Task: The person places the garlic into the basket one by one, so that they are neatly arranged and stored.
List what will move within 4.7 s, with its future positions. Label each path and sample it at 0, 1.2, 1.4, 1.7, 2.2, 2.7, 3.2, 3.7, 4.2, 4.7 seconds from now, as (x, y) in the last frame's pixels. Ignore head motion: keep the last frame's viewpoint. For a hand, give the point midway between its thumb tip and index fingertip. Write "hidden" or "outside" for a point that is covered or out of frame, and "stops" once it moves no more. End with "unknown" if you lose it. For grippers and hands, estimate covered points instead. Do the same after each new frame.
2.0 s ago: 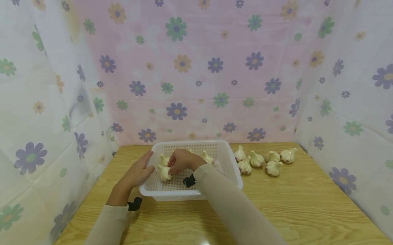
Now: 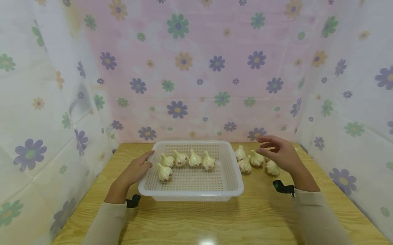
white garlic bulb: (272, 168) (273, 167) (273, 167) (273, 167) (273, 167) (274, 164) (273, 159) (272, 153) (263, 144) (244, 138)
right hand: (261, 145) (281, 163) (280, 165) (278, 166) (277, 166) (278, 163) (278, 158) (275, 152) (269, 142) (249, 139)

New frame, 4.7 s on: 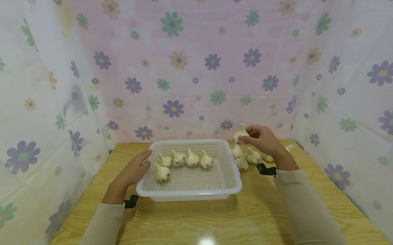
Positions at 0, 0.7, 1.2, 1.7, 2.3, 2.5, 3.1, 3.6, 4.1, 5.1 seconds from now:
white garlic bulb: (241, 136) (217, 138) (202, 146) (189, 156) (183, 164) (181, 166) (178, 169) stops
right hand: (245, 137) (220, 138) (205, 144) (192, 153) (186, 162) (185, 163) (183, 168) (182, 168) (183, 169) (186, 158)

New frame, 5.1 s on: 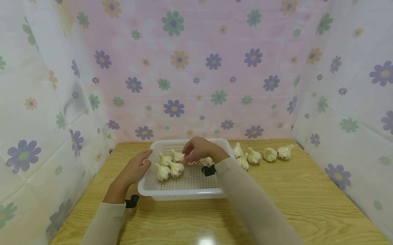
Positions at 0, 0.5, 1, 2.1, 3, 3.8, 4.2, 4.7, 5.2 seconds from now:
white garlic bulb: (243, 163) (243, 163) (243, 163) (243, 163) (243, 163) (243, 161) (246, 158) (248, 156) (247, 153)
right hand: (187, 158) (196, 152) (219, 142) (252, 154) (246, 161) (247, 164) (248, 162) (251, 159) (250, 156)

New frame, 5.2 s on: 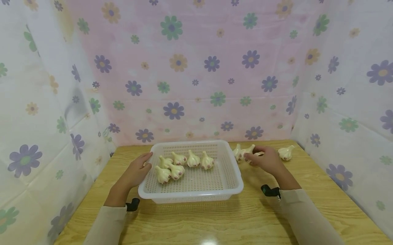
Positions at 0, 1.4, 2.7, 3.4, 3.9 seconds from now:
white garlic bulb: (247, 154) (206, 151) (191, 168) (192, 171) (191, 172)
right hand: (250, 157) (209, 150) (193, 166) (195, 170) (196, 171)

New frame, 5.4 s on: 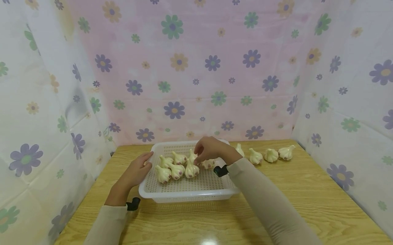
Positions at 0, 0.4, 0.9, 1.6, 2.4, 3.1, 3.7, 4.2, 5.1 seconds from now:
white garlic bulb: (286, 154) (286, 154) (286, 154) (286, 154) (286, 154) (287, 153) (289, 153) (291, 153) (292, 148)
right hand: (198, 159) (202, 153) (223, 138) (269, 135) (304, 148) (290, 150) (290, 151) (293, 152) (292, 147)

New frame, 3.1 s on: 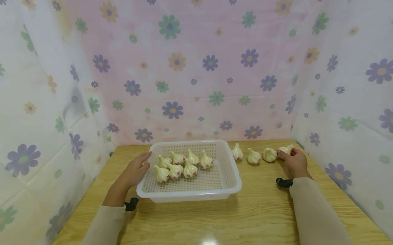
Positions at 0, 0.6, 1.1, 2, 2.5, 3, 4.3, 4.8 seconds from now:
white garlic bulb: (285, 152) (286, 151) (289, 152) (289, 147) (276, 134) (255, 131) (205, 154) (203, 162)
right hand: (289, 149) (288, 150) (291, 151) (290, 146) (278, 133) (257, 132) (213, 158) (212, 162)

